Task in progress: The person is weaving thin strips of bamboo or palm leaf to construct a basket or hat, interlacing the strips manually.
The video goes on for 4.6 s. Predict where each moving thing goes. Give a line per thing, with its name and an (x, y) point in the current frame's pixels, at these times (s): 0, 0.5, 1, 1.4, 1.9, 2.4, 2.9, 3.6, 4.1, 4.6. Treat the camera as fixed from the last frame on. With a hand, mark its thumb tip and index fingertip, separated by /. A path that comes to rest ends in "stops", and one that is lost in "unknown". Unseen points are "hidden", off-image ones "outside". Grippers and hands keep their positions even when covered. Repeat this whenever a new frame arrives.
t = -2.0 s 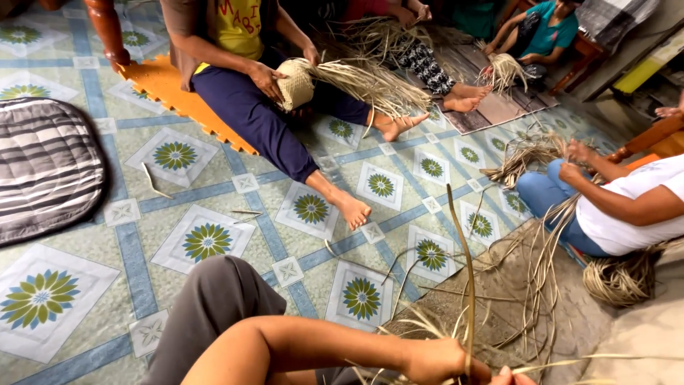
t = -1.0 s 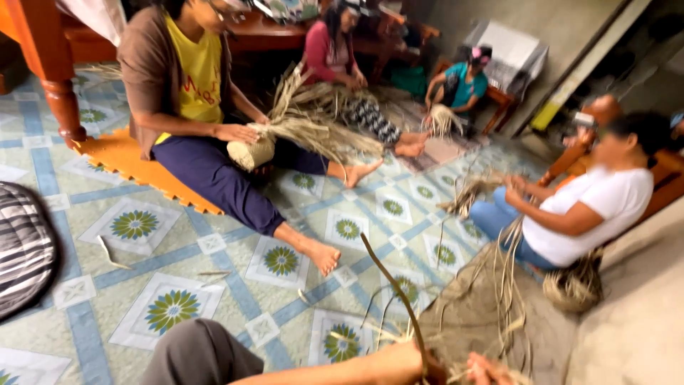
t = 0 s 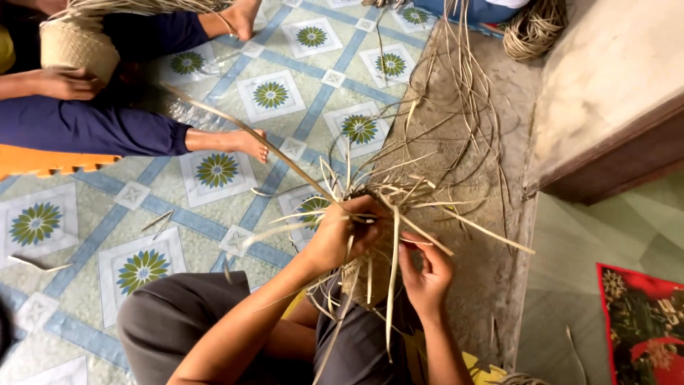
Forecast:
left hand: (377, 233)/(384, 221) (379, 230)/(385, 225) (381, 230)/(381, 215) (382, 234)/(386, 214) (379, 238)/(372, 210) (373, 231)/(370, 208) (376, 239)/(368, 218) (380, 237)/(386, 230) (380, 237)/(388, 230) (374, 232)/(377, 226)
right hand: (398, 246)/(404, 235) (391, 230)/(394, 223) (382, 238)/(381, 239) (391, 231)/(392, 230) (378, 228)/(383, 220) (376, 242)/(374, 244) (382, 233)/(384, 232) (381, 236)/(383, 235) (384, 234)/(388, 226) (383, 230)/(386, 229)

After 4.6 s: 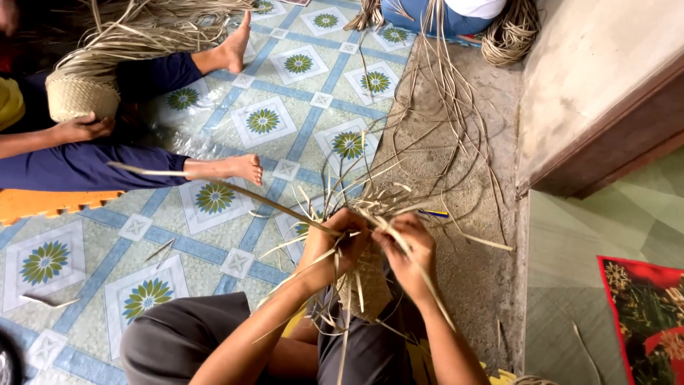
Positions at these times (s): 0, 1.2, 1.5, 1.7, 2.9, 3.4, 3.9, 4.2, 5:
left hand: (362, 235)/(364, 228) (367, 242)/(364, 223) (368, 244)/(361, 221) (370, 240)/(363, 215) (318, 229)/(310, 222) (359, 243)/(357, 245) (359, 245)/(356, 248) (358, 248)/(360, 246) (362, 243)/(360, 247)
right hand: (373, 232)/(376, 231) (370, 238)/(374, 235) (375, 240)/(379, 235) (376, 248)/(379, 246) (381, 245)/(387, 237) (373, 250)/(376, 242) (368, 247)/(375, 236) (370, 247)/(376, 238) (373, 247)/(372, 244)

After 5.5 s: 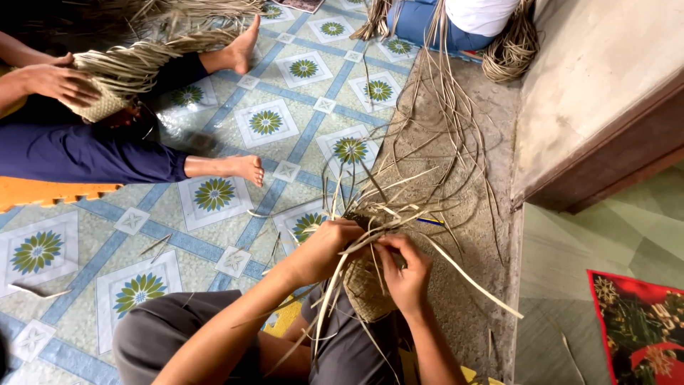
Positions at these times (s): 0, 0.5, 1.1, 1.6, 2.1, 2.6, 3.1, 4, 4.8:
left hand: (364, 251)/(360, 252) (363, 248)/(361, 248) (369, 242)/(371, 239) (370, 241)/(371, 239) (365, 249)/(366, 247) (364, 246)/(363, 247) (367, 248)/(367, 242) (376, 248)/(372, 251) (376, 251)/(377, 247)
right hand: (376, 244)/(378, 242) (377, 243)/(375, 238) (373, 237)/(376, 233) (376, 248)/(376, 248) (374, 247)/(376, 243) (384, 236)/(381, 227) (374, 254)/(376, 253) (388, 257)/(383, 252) (383, 250)/(385, 246)

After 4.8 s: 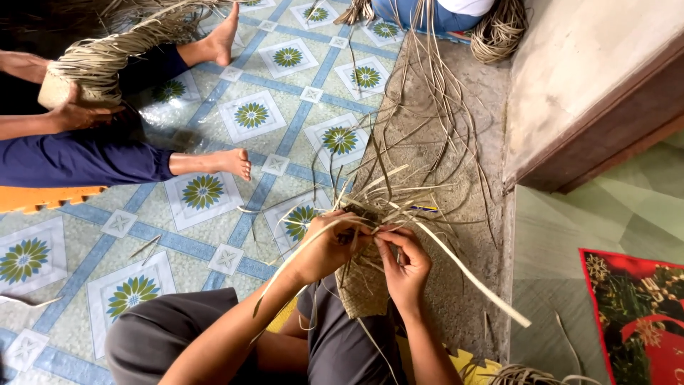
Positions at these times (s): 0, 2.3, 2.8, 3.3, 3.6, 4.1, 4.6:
partly woven palm-leaf basket: (362, 274) (224, 205) (58, 203) (250, 247) (343, 264) (385, 262) (381, 260)
thin palm-leaf strip: hidden hidden (292, 194) (361, 184) (482, 187) (521, 207) (450, 187)
left hand: (368, 239)/(369, 235) (194, 176)/(183, 175) (48, 217)/(33, 222) (226, 219)/(220, 210) (336, 223)/(337, 213) (399, 225)/(401, 215) (391, 225)/(393, 221)
right hand: (376, 238)/(377, 234) (439, 163)/(445, 162) (265, 220)/(264, 208) (364, 195)/(366, 191) (497, 187)/(499, 185) (421, 211)/(415, 207) (397, 210)/(390, 210)

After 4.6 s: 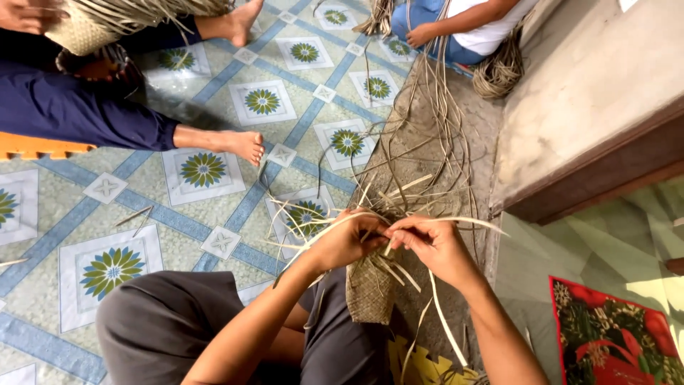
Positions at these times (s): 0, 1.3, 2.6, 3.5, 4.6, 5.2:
partly woven palm-leaf basket: (370, 278) (380, 286) (378, 295) stops
thin palm-leaf strip: (449, 220) (503, 225) hidden hidden hidden hidden
left hand: (384, 245)/(387, 241) (385, 248)/(395, 250) (396, 258)/(384, 259) (386, 256)/(375, 265) (395, 268)/(385, 270) (393, 264)/(389, 260)
right hand: (395, 233)/(388, 231) (405, 239)/(400, 244) (405, 261)/(406, 248) (397, 265)/(392, 262) (394, 269)/(388, 261) (392, 270)/(388, 259)

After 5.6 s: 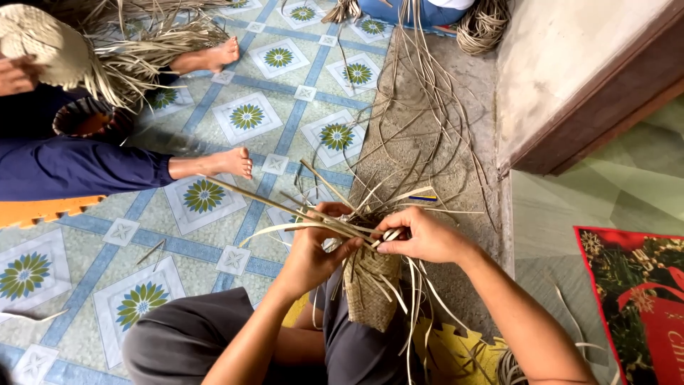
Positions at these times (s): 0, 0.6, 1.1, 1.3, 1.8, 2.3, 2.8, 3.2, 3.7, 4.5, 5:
left hand: (363, 245)/(354, 247) (365, 255)/(360, 245) (370, 254)/(367, 243) (368, 253)/(370, 248) (360, 244)/(362, 238) (364, 247)/(367, 243) (376, 258)/(371, 254) (373, 256)/(373, 249) (375, 256)/(379, 252) (375, 250)/(374, 244) (374, 248)/(374, 242)
right hand: (380, 252)/(378, 244) (385, 249)/(386, 229) (376, 244)/(385, 238) (375, 245)/(379, 245) (363, 259)/(366, 245) (375, 246)/(378, 244) (384, 242)/(385, 246) (396, 253)/(404, 243) (381, 270)/(386, 271) (386, 251)/(384, 242) (386, 248)/(387, 246)

